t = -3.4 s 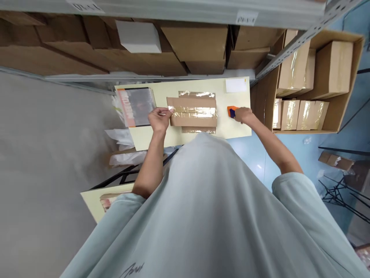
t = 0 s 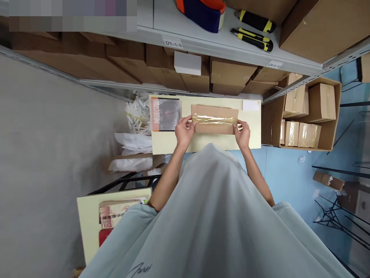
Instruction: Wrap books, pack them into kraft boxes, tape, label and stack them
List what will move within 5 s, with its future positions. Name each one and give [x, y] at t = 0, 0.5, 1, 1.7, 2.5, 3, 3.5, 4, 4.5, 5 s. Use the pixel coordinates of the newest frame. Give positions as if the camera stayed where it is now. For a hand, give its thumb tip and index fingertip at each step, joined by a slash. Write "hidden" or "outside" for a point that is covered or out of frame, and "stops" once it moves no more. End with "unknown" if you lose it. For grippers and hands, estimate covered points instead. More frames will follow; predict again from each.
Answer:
left hand: [194, 122]/[193, 116] [194, 137]/[197, 133] [189, 110]/[191, 107] [192, 127]/[192, 124] [194, 132]/[191, 125] [194, 133]/[194, 125] [194, 134]/[194, 124] [194, 134]/[194, 125] [195, 134]/[195, 124] [159, 123]/[156, 118]
right hand: [235, 125]/[235, 121] [231, 135]/[229, 134] [233, 113]/[230, 113] [237, 127]/[234, 125] [234, 132]/[237, 127] [231, 132]/[230, 128] [231, 132]/[230, 129] [231, 132]/[230, 131] [232, 132]/[232, 130] [172, 133]/[171, 127]

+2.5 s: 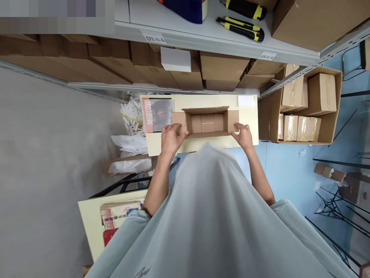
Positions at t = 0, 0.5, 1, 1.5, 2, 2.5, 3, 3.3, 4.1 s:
wrapped grey and orange book: [158, 114] [158, 114] [158, 114] [158, 114] [158, 114] [159, 114] [160, 116] [157, 116] [147, 118]
left hand: [187, 132]/[183, 125] [188, 133]/[188, 124] [188, 133]/[188, 124] [189, 134]/[188, 124] [189, 134]/[189, 124] [152, 124]/[148, 119] [149, 121]/[146, 122] unknown
right hand: [229, 130]/[232, 124] [226, 130]/[226, 126] [227, 130]/[226, 127] [227, 130]/[226, 128] [227, 130]/[227, 127] [163, 135]/[161, 129] [161, 127]/[171, 119] [160, 126]/[170, 119] [152, 129]/[158, 122]

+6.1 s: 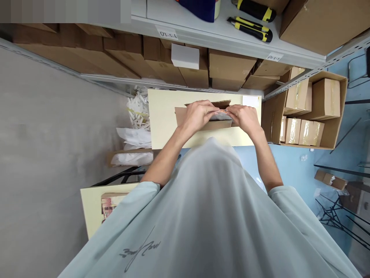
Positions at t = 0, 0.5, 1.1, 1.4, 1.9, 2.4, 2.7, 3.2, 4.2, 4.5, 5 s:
small kraft cardboard box: [211, 120] [211, 120] [211, 120] [211, 120] [209, 120] [211, 118] [208, 121] [209, 119] [200, 119] stops
blue and orange tape dispenser: [199, 9] [199, 9] [199, 9] [199, 9] [199, 9] [199, 9] [199, 9] [199, 9] outside outside [192, 95]
wrapped grey and orange book: [220, 115] [212, 112] [215, 117] [211, 116] [206, 115] [206, 115] [206, 115] hidden hidden hidden hidden
left hand: [217, 112]/[221, 111] [209, 112]/[211, 111] [208, 119]/[211, 117] [200, 121]/[201, 111] [200, 131]/[191, 117] [202, 116]/[194, 102] [196, 117]/[197, 117] [196, 119]/[199, 119] [194, 17]/[205, 11] [187, 55]/[191, 46] [186, 113]/[187, 113]
right hand: [228, 112]/[225, 114] [218, 111]/[215, 111] [217, 117]/[214, 119] [226, 117]/[224, 110] [223, 123]/[226, 115] [227, 117]/[232, 107] [224, 120]/[223, 117] [224, 120]/[223, 120] [202, 2]/outside [202, 12]/outside [191, 113]/[195, 109]

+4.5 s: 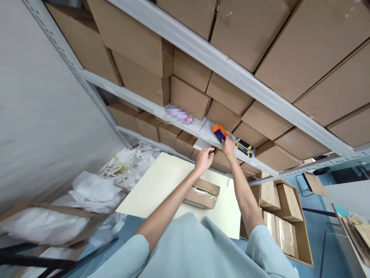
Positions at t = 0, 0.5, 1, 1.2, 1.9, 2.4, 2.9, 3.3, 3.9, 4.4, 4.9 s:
blue and orange tape dispenser: [220, 133] [207, 173] [197, 185] [194, 191] [197, 207] [208, 190] [208, 190] [212, 194] [237, 206] [227, 207] [225, 204]
left hand: [212, 153]/[215, 150] [201, 185]/[200, 185] [186, 177]/[185, 171] [189, 175]/[189, 177] [176, 182]/[177, 183] [180, 183]/[178, 184] [186, 188]/[184, 186] [191, 187]/[188, 187] [190, 188]/[185, 188] stops
right hand: [224, 141]/[224, 137] [204, 185]/[204, 183] [192, 197]/[192, 194] [192, 204]/[195, 202] [196, 212]/[204, 219] [206, 193]/[216, 196] [204, 194]/[214, 197] [206, 198]/[214, 199] [234, 208]/[240, 210] [226, 210]/[228, 207] [218, 204]/[221, 205]

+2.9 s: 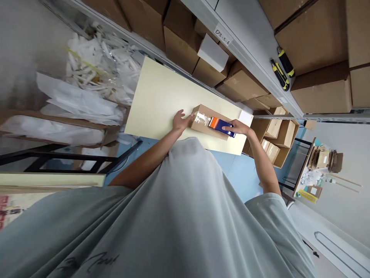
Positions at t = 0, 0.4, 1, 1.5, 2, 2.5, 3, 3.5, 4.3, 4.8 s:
blue and orange tape dispenser: [223, 126] [224, 129] [243, 138] [233, 137] [233, 135] [253, 103] [264, 19] [257, 47] stops
left hand: [192, 116]/[188, 112] [199, 116]/[195, 115] [197, 116]/[191, 116] [193, 118]/[189, 117] [196, 117]/[192, 116] [245, 109]/[253, 99] [256, 67]/[271, 42] [204, 103]/[203, 91] [203, 118]/[196, 119] [196, 119]/[196, 113]
right hand: [219, 129]/[226, 131] [219, 133]/[226, 133] [242, 140]/[245, 141] [233, 140]/[234, 137] [227, 135]/[229, 135] [254, 106]/[253, 106] [265, 48]/[264, 35] [250, 95]/[257, 83] [227, 128]/[226, 124] [227, 131]/[226, 127]

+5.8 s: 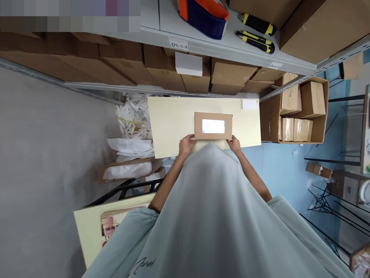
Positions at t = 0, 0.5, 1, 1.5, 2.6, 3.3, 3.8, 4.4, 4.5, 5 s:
small kraft cardboard box: [213, 126] [214, 126] [214, 127] [214, 127] [213, 128] [203, 123] stops
blue and orange tape dispenser: [203, 17] [203, 17] [203, 17] [203, 17] [203, 17] [203, 17] outside [224, 136] [226, 138] [235, 145]
left hand: [195, 141]/[196, 136] [196, 142]/[196, 137] [196, 142]/[197, 137] [196, 142]/[197, 137] [195, 142]/[196, 138] [178, 103]/[180, 93] [186, 106]/[186, 93] [225, 147]/[223, 145] [227, 148]/[226, 146] [230, 149]/[224, 145]
right hand: [227, 140]/[228, 139] [227, 141]/[226, 139] [228, 141]/[226, 140] [227, 141]/[226, 139] [227, 142]/[226, 140] [231, 80]/[233, 71] [207, 24]/[207, 20] [226, 145]/[220, 144] [228, 146]/[223, 145] [238, 151]/[235, 147]

